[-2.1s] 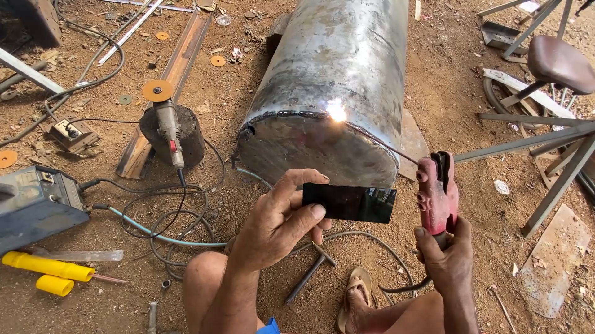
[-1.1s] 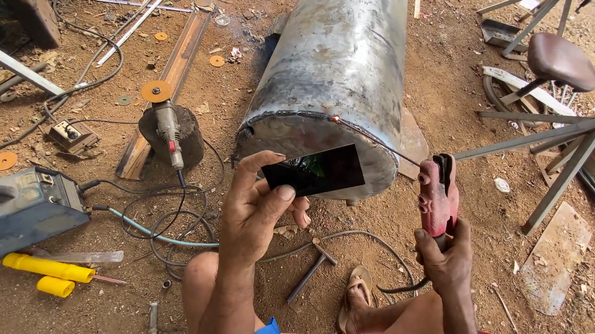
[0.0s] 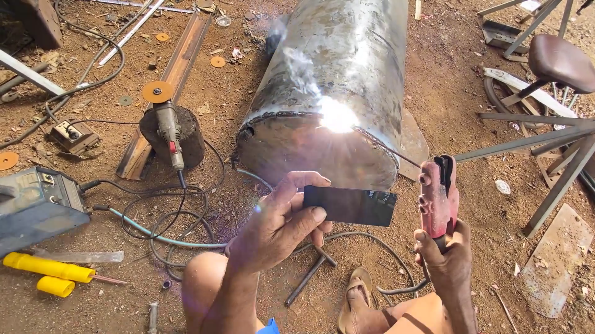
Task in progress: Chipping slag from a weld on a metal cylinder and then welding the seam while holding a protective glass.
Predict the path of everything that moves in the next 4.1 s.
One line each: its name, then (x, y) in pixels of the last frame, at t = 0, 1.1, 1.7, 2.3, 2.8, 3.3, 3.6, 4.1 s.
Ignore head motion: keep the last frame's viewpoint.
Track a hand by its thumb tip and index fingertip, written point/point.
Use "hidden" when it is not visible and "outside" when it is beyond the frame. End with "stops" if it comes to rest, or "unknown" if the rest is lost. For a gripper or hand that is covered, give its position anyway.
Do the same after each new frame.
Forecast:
dark rectangular welding glass: (350, 206) (352, 206) (322, 171) (356, 206) (356, 206) (326, 171) (341, 186) (360, 209)
left hand: (320, 213)/(325, 188) (322, 213)/(328, 189) (297, 194)/(291, 162) (326, 213)/(332, 189) (326, 213)/(331, 190) (303, 194)/(296, 165) (315, 201)/(314, 174) (331, 214)/(336, 190)

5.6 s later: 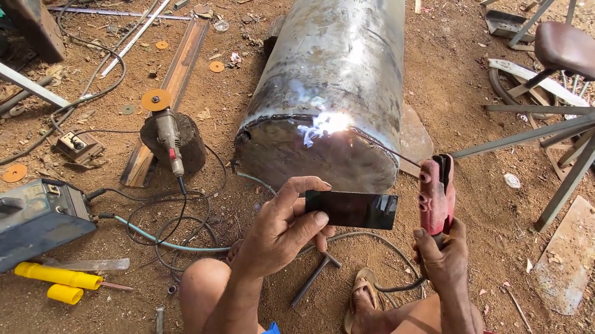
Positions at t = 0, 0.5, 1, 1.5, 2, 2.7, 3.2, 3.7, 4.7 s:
dark rectangular welding glass: (351, 210) (326, 181) (337, 190) (356, 209) (330, 181) (356, 208) (358, 211) (322, 173) (356, 206)
left hand: (323, 218)/(327, 194) (303, 203)/(298, 174) (310, 207)/(309, 178) (327, 218)/(333, 194) (307, 203)/(302, 174) (327, 217)/(332, 194) (329, 219)/(333, 195) (299, 196)/(291, 168) (329, 216)/(331, 192)

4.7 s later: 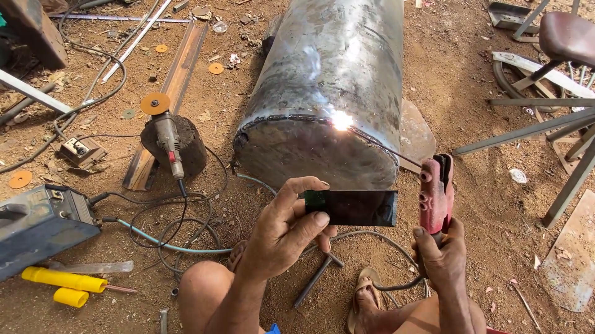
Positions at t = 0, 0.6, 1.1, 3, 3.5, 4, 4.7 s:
dark rectangular welding glass: (351, 208) (312, 177) (229, 192) hidden hidden hidden (85, 186)
red electrode holder with welding rod: (436, 206) (490, 221) (577, 259) (439, 290) (439, 290) (439, 290) hidden
T-shaped metal chipping hammer: (316, 276) (316, 276) (316, 276) (316, 276) (320, 276) (338, 214) (347, 140)
left hand: (323, 218)/(326, 193) (294, 201)/(282, 173) (233, 216)/(212, 200) unknown
right hand: (417, 231)/(435, 219) (456, 238)/(471, 220) (561, 272)/(534, 242) (318, 282)/(317, 284) (317, 279)/(320, 282) (339, 213)/(340, 208) (349, 148)/(358, 151)

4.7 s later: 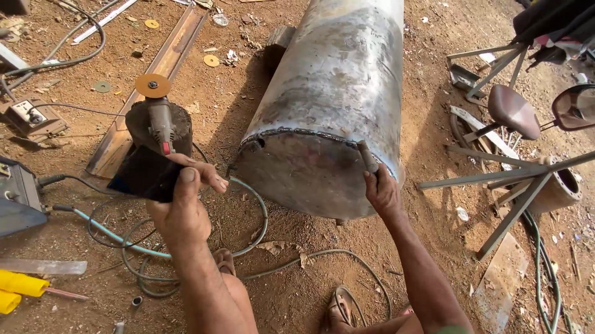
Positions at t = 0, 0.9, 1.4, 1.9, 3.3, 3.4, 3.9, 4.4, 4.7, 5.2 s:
dark rectangular welding glass: (147, 175) (244, 196) (273, 218) (259, 208) (237, 274) (236, 272) (227, 264) (225, 262) (224, 262) (220, 269)
T-shaped metal chipping hammer: (370, 165) (371, 170) (368, 169) (365, 169) (359, 186) (364, 186) (359, 184) (357, 179) (361, 181) (366, 186)
left hand: (187, 172)/(187, 158) (257, 194)/(264, 191) (276, 224)/(280, 225) (265, 217)/(271, 221) (246, 277)/(249, 270) (245, 273)/(248, 266) (237, 270)/(240, 264) (237, 267)/(240, 263) (236, 267)/(241, 263) (232, 271)/(236, 266)
right hand: (367, 172)/(372, 176) (364, 170)/(368, 174) (363, 173)/(369, 178) (363, 177)/(369, 178) (359, 168)/(351, 177) (362, 173)/(356, 180) (353, 171)/(351, 179) (349, 167)/(346, 175) (356, 171)/(351, 179) (363, 171)/(355, 178)

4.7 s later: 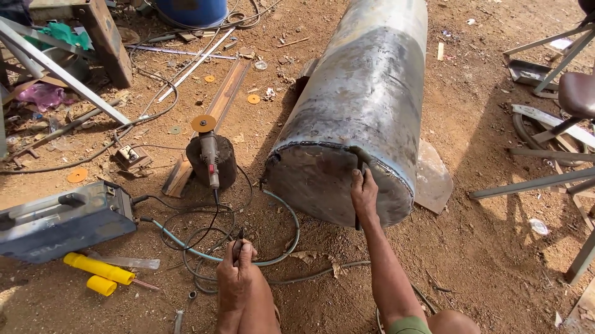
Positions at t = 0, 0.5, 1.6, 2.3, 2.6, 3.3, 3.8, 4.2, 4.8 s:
T-shaped metal chipping hammer: (360, 179) (364, 183) (372, 179) (374, 189) (376, 188) (404, 224) (412, 225) (405, 226) (439, 237)
left hand: (247, 248)/(253, 247) (245, 252)/(250, 251) (246, 251)/(254, 251) (247, 249)/(253, 248) (244, 247)/(249, 246) (248, 248)/(253, 250) (255, 242)/(257, 242) stops
right hand: (356, 172)/(356, 180) (362, 171)/(359, 178) (365, 178)/(370, 167) (371, 175)/(368, 176) (374, 177)/(370, 182) (405, 209)/(396, 212) (422, 212)/(410, 214) (415, 214)/(403, 215) (452, 223)/(439, 222)

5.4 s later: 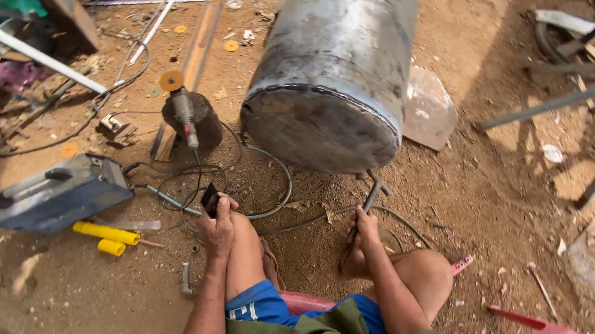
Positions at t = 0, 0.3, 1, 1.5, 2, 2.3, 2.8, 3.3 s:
dark rectangular welding glass: (211, 199) (198, 209) (241, 162) (254, 158) (280, 152) (281, 139) (275, 144) (277, 224)
T-shaped metal chipping hammer: (367, 204) (349, 214) (374, 201) (367, 200) (364, 196) (362, 202) (359, 199) (392, 199)
left hand: (221, 199)/(230, 201) (213, 207)/(218, 201) (249, 164)/(258, 164) (264, 160)/(273, 162) (290, 157)/(297, 160) (293, 144)/(298, 149) (289, 149)/(295, 152) (283, 222)/(283, 215)
right hand: (358, 207)/(358, 213) (345, 217)/(341, 219) (373, 199)/(369, 196) (366, 197)/(363, 197) (363, 192)/(361, 192) (359, 200)/(358, 199) (356, 194)/(355, 194) (385, 194)/(384, 197)

